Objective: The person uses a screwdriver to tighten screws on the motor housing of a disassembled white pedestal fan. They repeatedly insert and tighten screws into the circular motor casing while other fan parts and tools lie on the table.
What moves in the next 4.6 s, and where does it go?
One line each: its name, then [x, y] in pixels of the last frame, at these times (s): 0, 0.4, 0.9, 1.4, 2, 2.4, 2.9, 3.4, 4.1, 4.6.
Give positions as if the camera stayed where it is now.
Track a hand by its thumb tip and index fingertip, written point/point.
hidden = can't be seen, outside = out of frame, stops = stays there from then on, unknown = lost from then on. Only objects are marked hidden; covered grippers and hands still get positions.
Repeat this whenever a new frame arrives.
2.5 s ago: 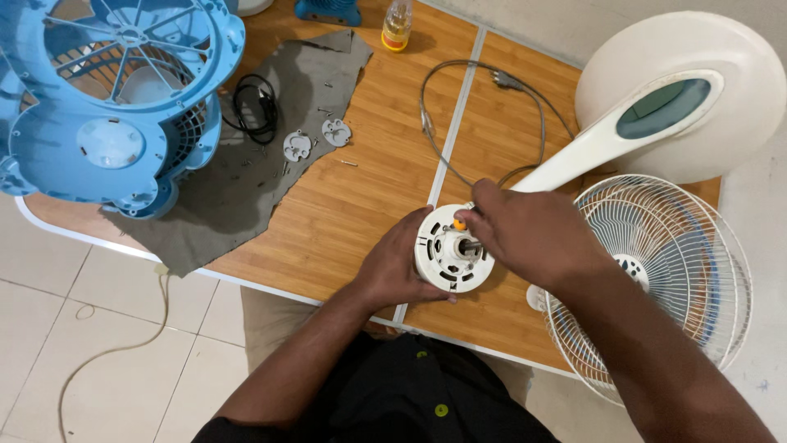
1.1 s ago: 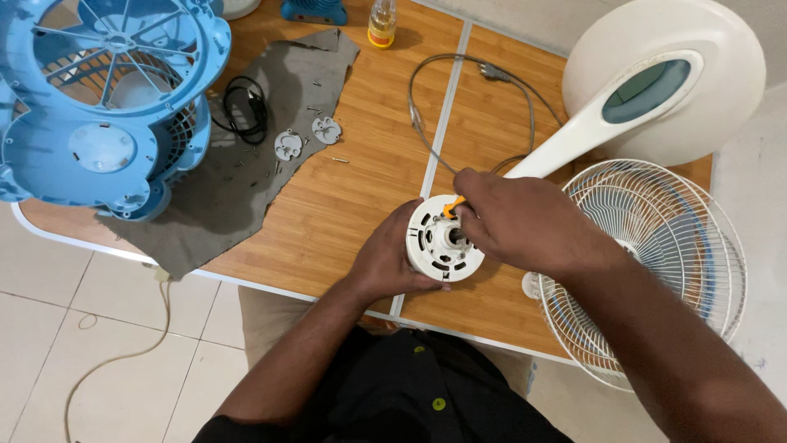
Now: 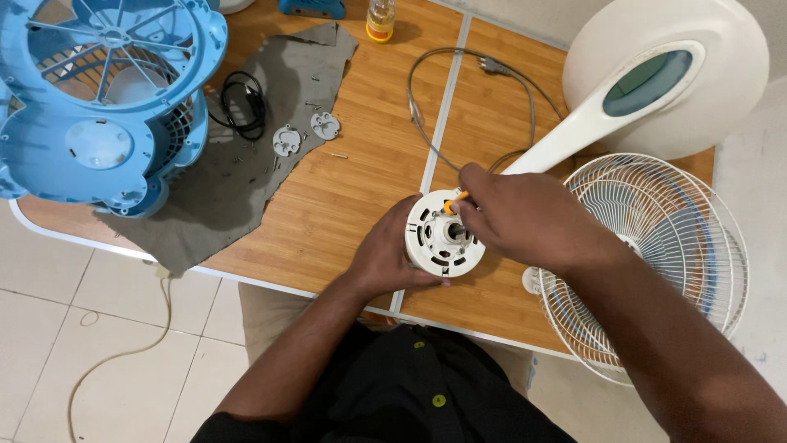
orange and black screwdriver: [457, 202] [461, 201] [462, 201] [460, 207] [499, 209] [499, 215] [500, 217] [504, 223] [498, 229] [495, 226]
left hand: [449, 285]/[432, 196] [450, 286]/[435, 198] [451, 286]/[434, 195] [450, 286]/[433, 197] [448, 290]/[429, 197] [428, 235]/[428, 213] [429, 230]/[422, 220] [431, 227]/[425, 218] [428, 234]/[426, 215] [424, 233]/[420, 222]
right hand: [458, 209]/[480, 197] [456, 209]/[491, 200] [456, 208]/[477, 178] [460, 205]/[491, 201] [505, 218]/[513, 203] [508, 226]/[513, 216] [509, 227]/[516, 215] [512, 234]/[519, 222] [508, 239]/[512, 226] [503, 238]/[495, 220]

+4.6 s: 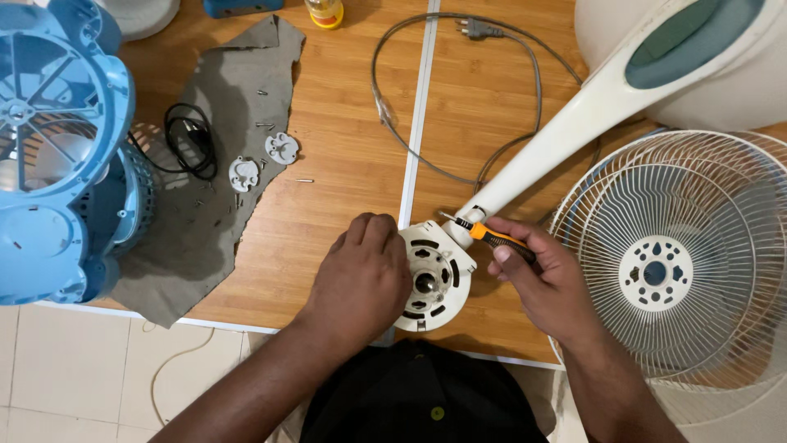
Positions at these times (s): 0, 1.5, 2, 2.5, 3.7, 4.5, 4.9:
orange and black screwdriver: [491, 236] [487, 281] [457, 272] [460, 274] [490, 279] [500, 288] [501, 292]
left hand: [395, 265]/[390, 252] [404, 272]/[391, 258] [405, 273]/[392, 259] [404, 269]/[396, 252] [401, 264]/[395, 259] [407, 260]/[399, 230] [418, 252]/[412, 231]
right hand: [499, 253]/[492, 226] [494, 296]/[499, 277] [479, 302]/[465, 266] [471, 297]/[468, 271] [492, 299]/[494, 274] [502, 308]/[503, 283] [503, 310]/[504, 284]

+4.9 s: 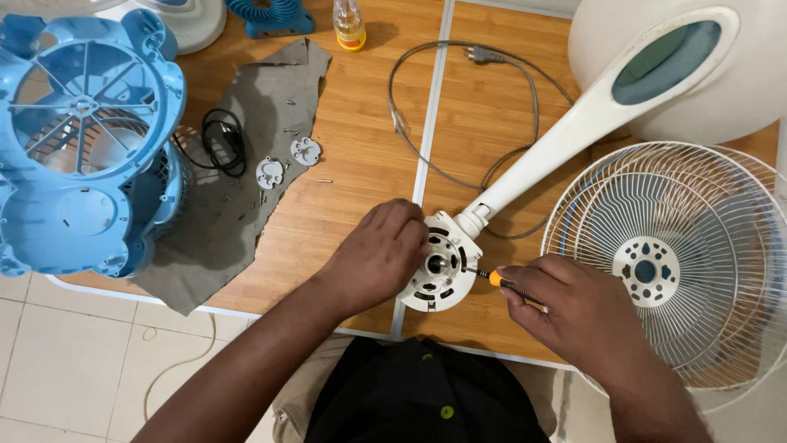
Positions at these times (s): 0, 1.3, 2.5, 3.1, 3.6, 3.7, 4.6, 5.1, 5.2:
orange and black screwdriver: [503, 283] [503, 277] [481, 244] [463, 237] [459, 240] [458, 242] [471, 222] [474, 215] [468, 209]
left hand: [426, 249]/[421, 231] [444, 250]/[433, 240] [444, 246]/[444, 232] [438, 242]/[442, 233] [441, 243]/[440, 232] [440, 240]/[441, 230] [441, 255]/[447, 246] [434, 238]/[439, 238] [436, 240]/[439, 240]
right hand: [505, 300]/[506, 276] [503, 291]/[504, 269] [488, 261]/[474, 235] [490, 257]/[474, 239] [488, 256]/[470, 241] [486, 258]/[468, 244] [476, 233]/[485, 197] [463, 211]/[453, 171] [451, 201]/[457, 165]

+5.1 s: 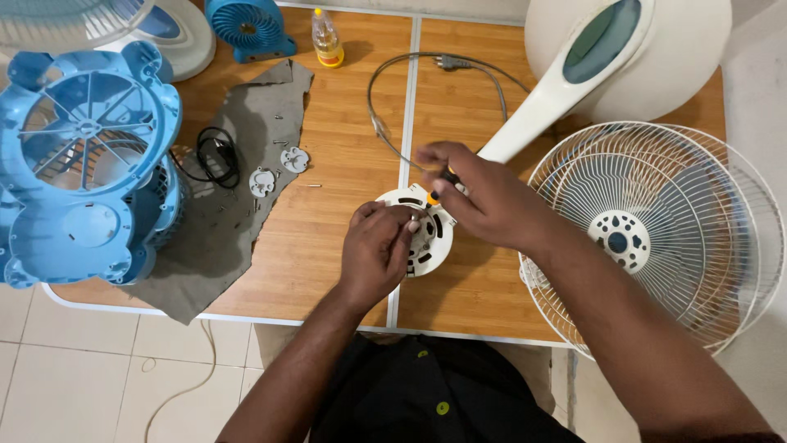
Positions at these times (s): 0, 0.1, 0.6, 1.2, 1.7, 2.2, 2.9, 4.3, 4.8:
right hand: [429, 183]/[419, 154] [421, 182]/[424, 154] [434, 178]/[430, 128] [423, 191]/[432, 150] [432, 184]/[451, 173] [427, 183]/[431, 160] [436, 186]/[446, 154] [441, 187]/[440, 139] [425, 193]/[424, 154]

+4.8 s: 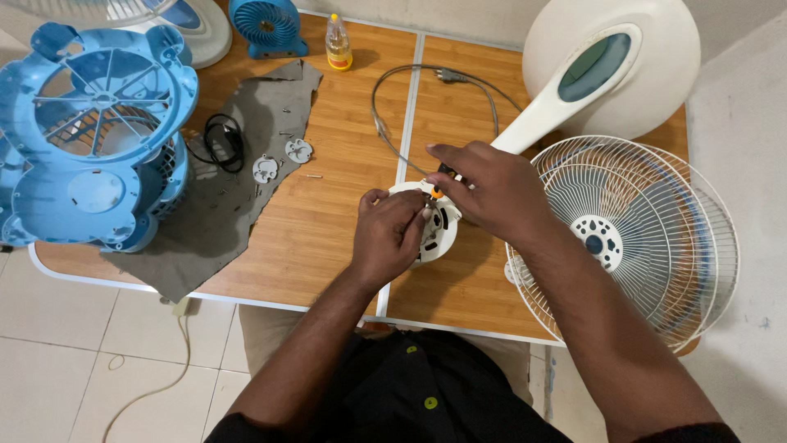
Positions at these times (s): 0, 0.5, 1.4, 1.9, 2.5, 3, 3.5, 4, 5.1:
orange and black screwdriver: [440, 185] [438, 180] [439, 197] [443, 188] [441, 202] hidden hidden hidden hidden
left hand: [426, 210]/[427, 210] [425, 210]/[425, 209] [426, 218]/[431, 213] [428, 220]/[430, 215] [432, 281]/[385, 192] [429, 268]/[410, 204] [435, 280]/[407, 205] [433, 236]/[428, 214] [423, 222]/[428, 214]
right hand: [432, 183]/[433, 148] [431, 173]/[425, 138] [427, 183]/[456, 177] [437, 200]/[445, 183] [472, 205]/[459, 202] [458, 209]/[466, 213] [459, 205]/[465, 204] [461, 210]/[464, 212] [447, 215]/[445, 190]

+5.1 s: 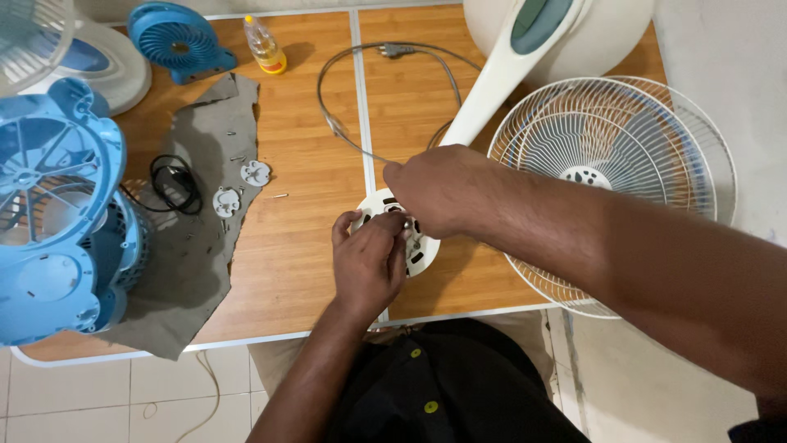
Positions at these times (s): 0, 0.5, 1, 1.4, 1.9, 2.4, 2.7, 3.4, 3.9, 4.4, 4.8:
orange and black screwdriver: hidden [420, 200] [422, 183] [413, 183] [417, 180] [434, 167] [416, 184] [420, 191] [417, 184] [426, 186] [417, 187]
right hand: [425, 219]/[418, 191] [437, 213]/[412, 186] [433, 161]/[415, 161] [401, 184]/[392, 165] [412, 165]/[398, 151] [401, 153]/[430, 140] [416, 164]/[398, 161] [416, 168]/[400, 146] [403, 172]/[390, 132] [393, 188]/[428, 172] [394, 181]/[418, 164]

